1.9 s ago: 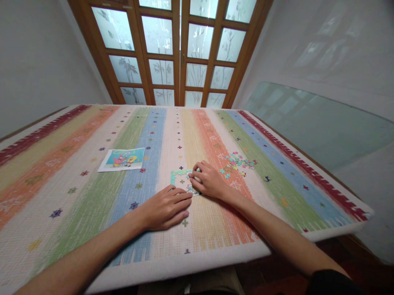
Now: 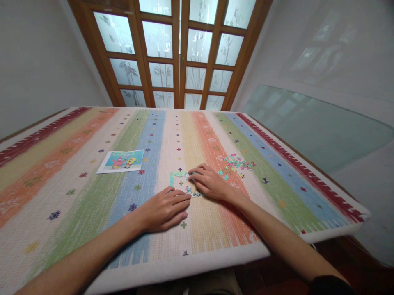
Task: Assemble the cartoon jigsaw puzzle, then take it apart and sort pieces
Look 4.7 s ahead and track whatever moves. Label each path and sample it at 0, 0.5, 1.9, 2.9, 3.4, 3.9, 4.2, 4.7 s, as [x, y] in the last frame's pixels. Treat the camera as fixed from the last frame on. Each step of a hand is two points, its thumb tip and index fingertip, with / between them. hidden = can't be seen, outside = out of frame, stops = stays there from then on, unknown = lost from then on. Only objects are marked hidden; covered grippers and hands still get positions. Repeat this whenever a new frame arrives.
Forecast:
small pink and teal puzzle piece: hidden hidden hidden [248, 164] [247, 161] [248, 158] [237, 157] [198, 176]
left hand: [186, 214]/[193, 207] [186, 214]/[193, 207] [184, 212]/[191, 209] [182, 209]/[189, 206] [176, 194]/[182, 179] [169, 190]/[177, 174] [174, 194]/[177, 173] [175, 195]/[178, 175]
right hand: [195, 182]/[188, 182] [196, 181]/[188, 181] [237, 164]/[234, 162] [248, 165]/[247, 166] [249, 162]/[249, 163] [249, 159]/[246, 160] [240, 158]/[233, 157] [200, 178]/[199, 178]

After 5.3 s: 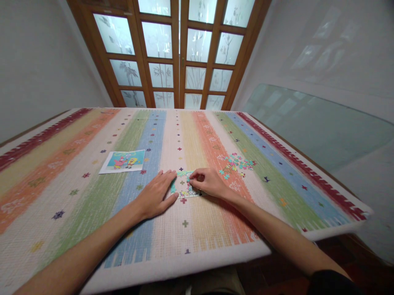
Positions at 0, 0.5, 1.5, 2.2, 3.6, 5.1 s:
small multicolored puzzle piece: hidden hidden hidden [248, 162] [215, 167] [193, 182]
right hand: [192, 182]/[189, 182] [191, 184]/[188, 181] [216, 161]/[209, 165] [250, 163]/[246, 164] [216, 168]/[215, 169] [194, 181]/[195, 183]

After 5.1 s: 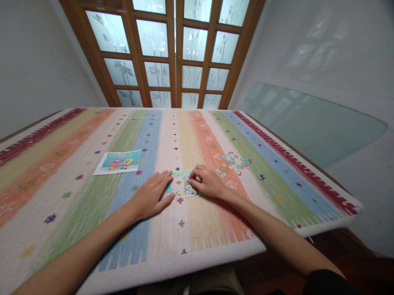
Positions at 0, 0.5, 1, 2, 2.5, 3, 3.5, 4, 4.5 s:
small turquoise patterned puzzle piece: hidden hidden hidden [248, 166] [244, 165] [245, 163] [242, 161] [232, 160] [203, 171]
right hand: [190, 181]/[191, 182] [195, 181]/[191, 185] [221, 157]/[213, 160] [248, 168]/[249, 167] [245, 166]/[244, 166] [246, 165]/[247, 164] [243, 162]/[241, 163] [233, 162]/[230, 162] [204, 173]/[202, 172]

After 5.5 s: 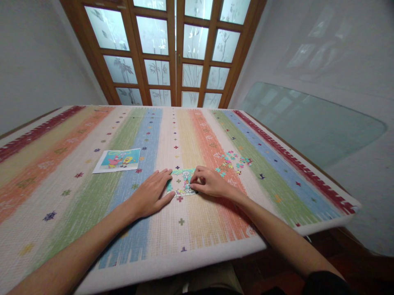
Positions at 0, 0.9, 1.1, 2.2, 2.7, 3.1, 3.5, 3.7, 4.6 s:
right hand: [191, 186]/[192, 187] [191, 187]/[193, 189] [192, 184]/[190, 186] [218, 158]/[215, 160] [233, 149]/[231, 150] [244, 147]/[242, 148] [243, 149]/[241, 150] [244, 149]/[241, 150] [248, 153]/[243, 153]

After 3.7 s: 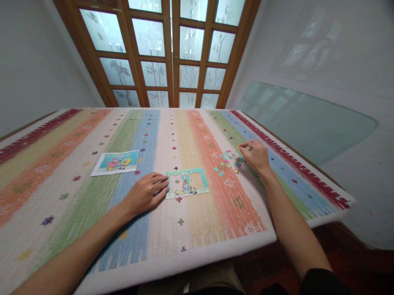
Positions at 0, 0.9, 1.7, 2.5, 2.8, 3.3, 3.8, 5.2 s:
small yellow patterned puzzle piece: hidden hidden hidden hidden hidden hidden [229, 168] [218, 164]
right hand: [241, 148]/[239, 150] [245, 152]/[241, 152] [252, 161]/[246, 162] [242, 163]/[238, 162] [242, 162]/[238, 162] [241, 161]/[241, 161] [229, 167]/[230, 168] [218, 163]/[219, 166]

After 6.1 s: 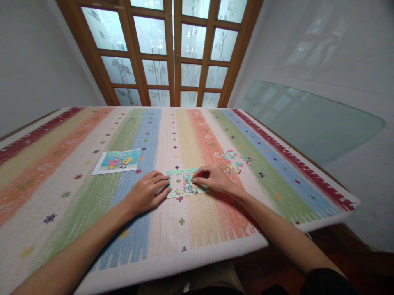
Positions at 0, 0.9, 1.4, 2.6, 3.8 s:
small yellow and white puzzle piece: [238, 171] [238, 171] hidden [238, 172] [229, 172]
right hand: [194, 181]/[193, 182] [194, 181]/[193, 182] [218, 156]/[215, 157] [240, 175]/[239, 172] [229, 176]/[230, 171]

